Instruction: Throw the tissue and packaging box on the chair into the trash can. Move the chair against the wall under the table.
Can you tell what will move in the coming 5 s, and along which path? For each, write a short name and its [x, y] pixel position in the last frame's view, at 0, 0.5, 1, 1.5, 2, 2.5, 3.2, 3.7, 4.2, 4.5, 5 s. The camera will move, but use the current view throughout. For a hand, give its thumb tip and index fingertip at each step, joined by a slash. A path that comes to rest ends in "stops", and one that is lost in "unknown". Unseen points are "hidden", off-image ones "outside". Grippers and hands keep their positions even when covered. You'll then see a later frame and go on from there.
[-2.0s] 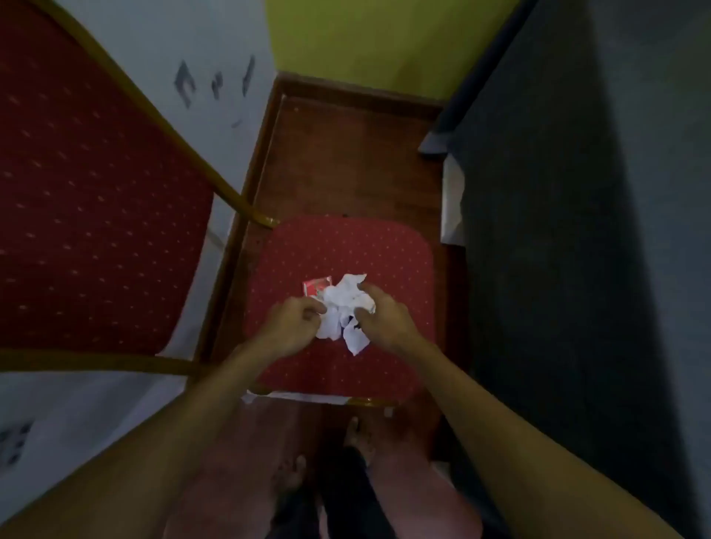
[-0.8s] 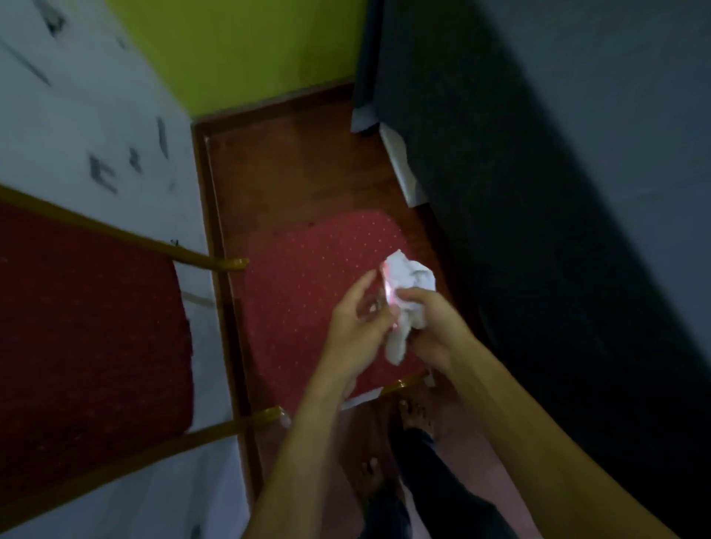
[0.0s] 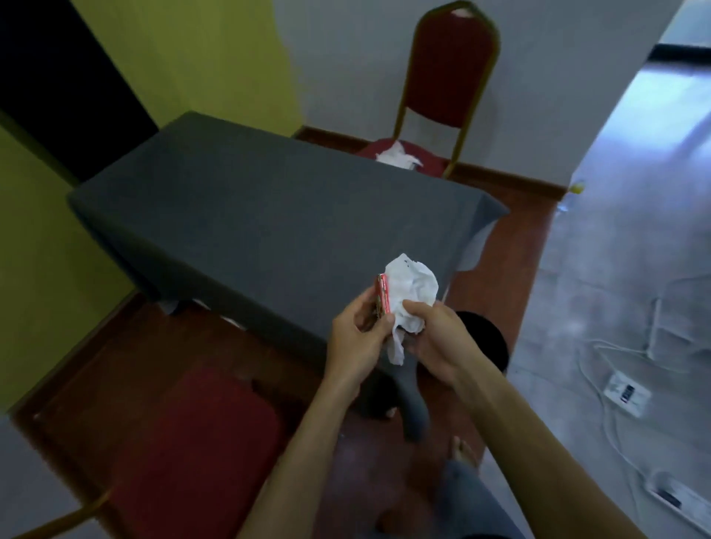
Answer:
white tissue and small red box: [404, 298] [487, 320] [461, 357] stops
red chair with gold frame: [178, 467] [178, 467] [178, 467] [178, 467] [178, 467] [178, 467] outside [151, 517] [194, 435] [220, 401] [231, 348]
left hand: [395, 317]/[386, 286] [493, 320]/[485, 307] [461, 363]/[460, 351] [485, 323]/[487, 308] [304, 362]/[302, 333] outside outside outside outside [4, 462]/[15, 452] [71, 370]/[19, 369]
right hand: [407, 308]/[395, 302] [498, 315]/[491, 316] [468, 354]/[471, 356] [491, 321]/[488, 319] [346, 349]/[342, 347] [98, 538]/outside outside outside outside [98, 538]/[113, 474] [142, 431]/[136, 386]

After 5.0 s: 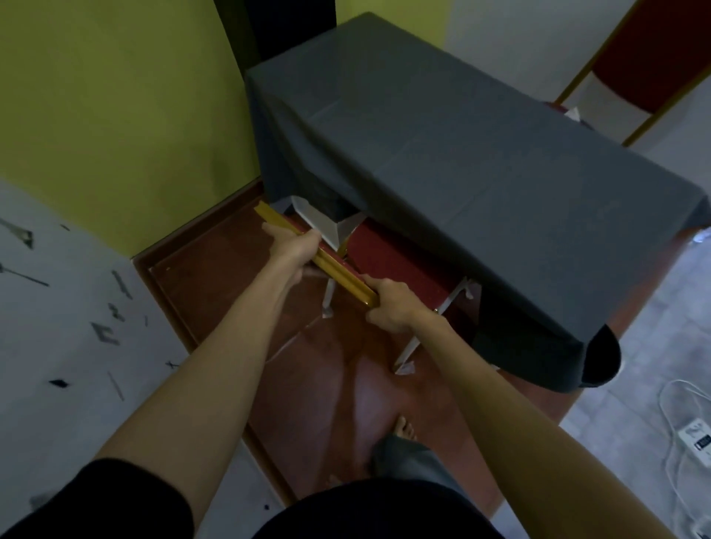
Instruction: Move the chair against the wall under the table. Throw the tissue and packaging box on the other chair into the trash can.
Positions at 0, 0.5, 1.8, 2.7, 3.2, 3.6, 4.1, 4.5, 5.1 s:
red chair with gold frame: [372, 267] [362, 234] [369, 225] stops
left hand: [315, 239]/[264, 223] [343, 194]/[316, 188] [500, 294]/[497, 311] outside outside outside outside outside outside
right hand: [370, 313]/[359, 272] [397, 263]/[383, 227] [533, 310]/[541, 280] outside outside outside outside outside outside

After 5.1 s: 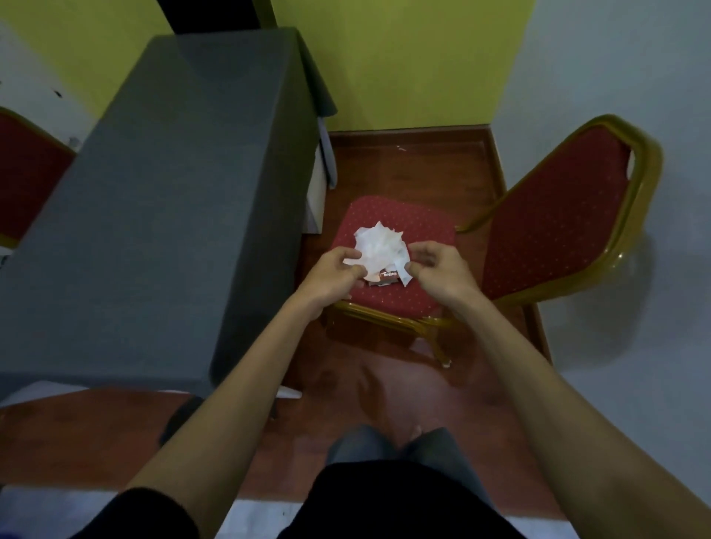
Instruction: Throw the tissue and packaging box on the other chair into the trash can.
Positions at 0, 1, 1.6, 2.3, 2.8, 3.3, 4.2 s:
white tissue and brown snack box: [381, 255] [377, 248] [379, 254] [241, 198] [45, 332] [69, 444] [176, 449]
left hand: [367, 268]/[364, 254] [361, 255]/[361, 241] [371, 255]/[371, 251] [234, 220]/[242, 221] [65, 352]/[77, 345] [80, 453]/[75, 448] [190, 462]/[180, 450]
right hand: [408, 264]/[409, 247] [390, 243]/[404, 233] [376, 244]/[384, 249] [241, 196]/[236, 173] [42, 328]/[48, 318] [77, 440]/[79, 429] [195, 443]/[193, 428]

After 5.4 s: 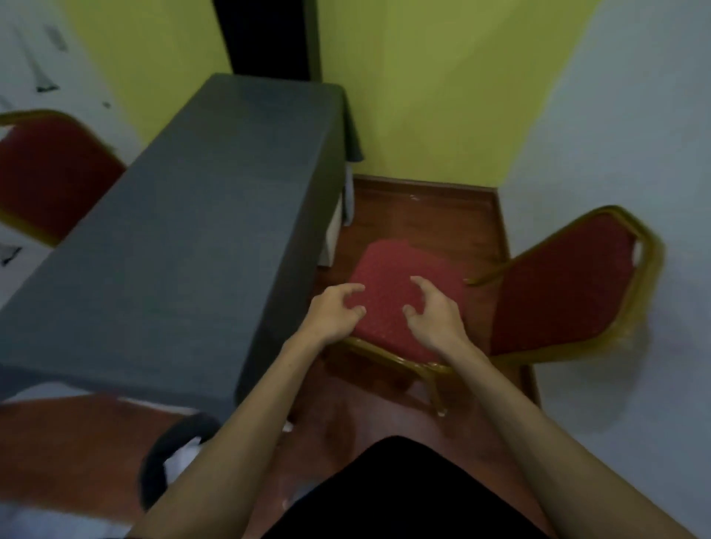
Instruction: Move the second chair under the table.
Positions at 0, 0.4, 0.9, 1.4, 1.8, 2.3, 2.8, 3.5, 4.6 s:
red chair with gold frame: [472, 311] [472, 311] [482, 308] [483, 302] [456, 277] [419, 258] [397, 247] [353, 229] [356, 224]
left hand: [365, 308]/[364, 286] [544, 295]/[543, 281] [656, 321]/[617, 287] [655, 308]/[599, 266] [595, 255]/[552, 226] [522, 225]/[489, 201] [481, 215]/[453, 188] [403, 212]/[389, 190] [411, 187]/[390, 180]
right hand: [406, 307]/[414, 277] [606, 282]/[616, 261] [667, 255]/[679, 249] [631, 238]/[629, 242] [572, 205]/[572, 209] [504, 174]/[504, 181] [466, 162]/[466, 169] [388, 164]/[388, 174] [404, 155]/[404, 170]

